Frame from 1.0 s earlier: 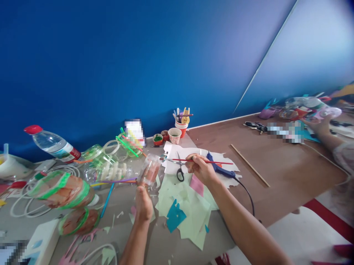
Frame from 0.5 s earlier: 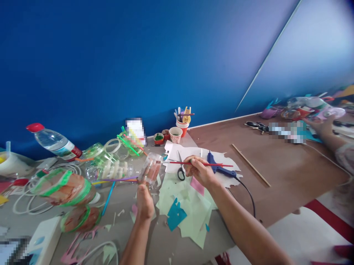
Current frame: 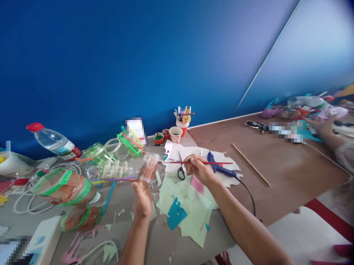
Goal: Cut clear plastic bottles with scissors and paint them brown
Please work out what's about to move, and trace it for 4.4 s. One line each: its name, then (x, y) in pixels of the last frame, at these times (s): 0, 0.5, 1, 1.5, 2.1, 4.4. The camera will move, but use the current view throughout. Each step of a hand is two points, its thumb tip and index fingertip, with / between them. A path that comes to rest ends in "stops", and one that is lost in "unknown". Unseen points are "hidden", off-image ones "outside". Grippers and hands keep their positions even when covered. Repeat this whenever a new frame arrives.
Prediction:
clear cut plastic bottle section: (149, 169) (161, 173) (167, 176) (169, 174) (168, 174) (149, 166)
red paintbrush: (199, 163) (197, 165) (194, 167) (197, 167) (196, 170) (190, 172)
left hand: (133, 180)/(151, 167) (139, 180)/(164, 169) (145, 182)/(172, 176) unknown
right hand: (191, 158)/(186, 161) (188, 159)/(180, 157) (182, 166)/(176, 159) (183, 167)/(178, 158) (183, 175)/(178, 158) (182, 168)/(177, 173)

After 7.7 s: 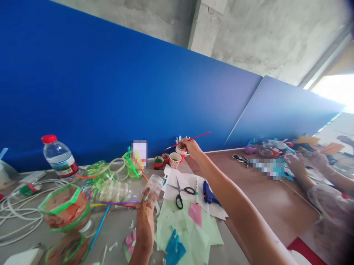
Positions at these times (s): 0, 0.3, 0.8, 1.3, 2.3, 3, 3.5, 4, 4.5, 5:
red paintbrush: (188, 141) (202, 169) (192, 187) (192, 191) (189, 194) (188, 196) (191, 194) stops
right hand: (181, 140)/(179, 144) (198, 166)/(196, 168) (192, 186)/(188, 187) (188, 190)/(184, 191) (183, 193)/(179, 195) (183, 194)/(178, 196) (185, 193)/(181, 195) (186, 191)/(182, 194) stops

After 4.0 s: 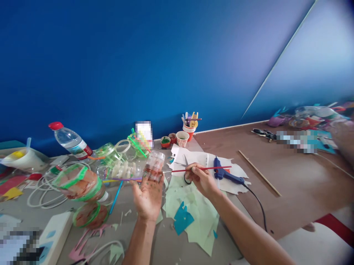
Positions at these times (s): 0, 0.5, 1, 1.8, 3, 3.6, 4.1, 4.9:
left hand: (130, 177)/(149, 165) (130, 177)/(145, 166) (137, 177)/(154, 167) (131, 178)/(150, 166) (147, 181)/(156, 168) (160, 181)/(159, 172) unknown

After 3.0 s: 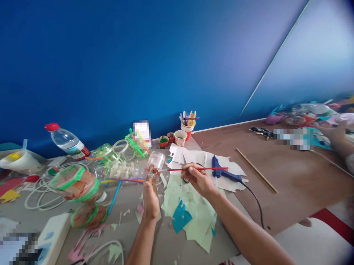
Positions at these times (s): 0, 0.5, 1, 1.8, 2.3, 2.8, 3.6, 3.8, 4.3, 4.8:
left hand: (145, 181)/(154, 168) (158, 181)/(157, 172) unknown

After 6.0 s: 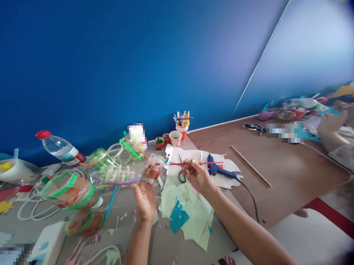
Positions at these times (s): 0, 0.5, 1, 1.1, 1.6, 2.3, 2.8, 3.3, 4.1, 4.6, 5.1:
clear cut plastic bottle section: (153, 169) (153, 169) (153, 169) (151, 169) (146, 168) (148, 168) (146, 169) (145, 168) (155, 170) (150, 168) (147, 169)
left hand: (130, 181)/(147, 167) (131, 181)/(147, 166) (129, 181)/(145, 166) (127, 181)/(144, 166) (122, 181)/(138, 165) (123, 180)/(142, 164) (123, 180)/(138, 165) (121, 182)/(136, 166) (144, 179)/(147, 169) (132, 185)/(147, 168) (120, 183)/(139, 167)
right hand: (190, 160)/(185, 163) (186, 166)/(183, 166) (185, 166)/(183, 166) (185, 166)/(182, 167) (183, 167)/(181, 168) (185, 166)/(182, 166) (185, 166)/(182, 167) (183, 166)/(181, 167) (188, 164)/(185, 165) (186, 166)/(183, 166) (184, 166)/(182, 167)

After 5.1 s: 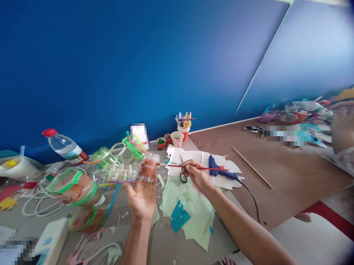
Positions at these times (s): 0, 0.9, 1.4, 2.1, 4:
left hand: (123, 181)/(141, 166) (125, 178)/(140, 165) (128, 178)/(146, 166) (123, 179)/(142, 164) (140, 184)/(147, 167)

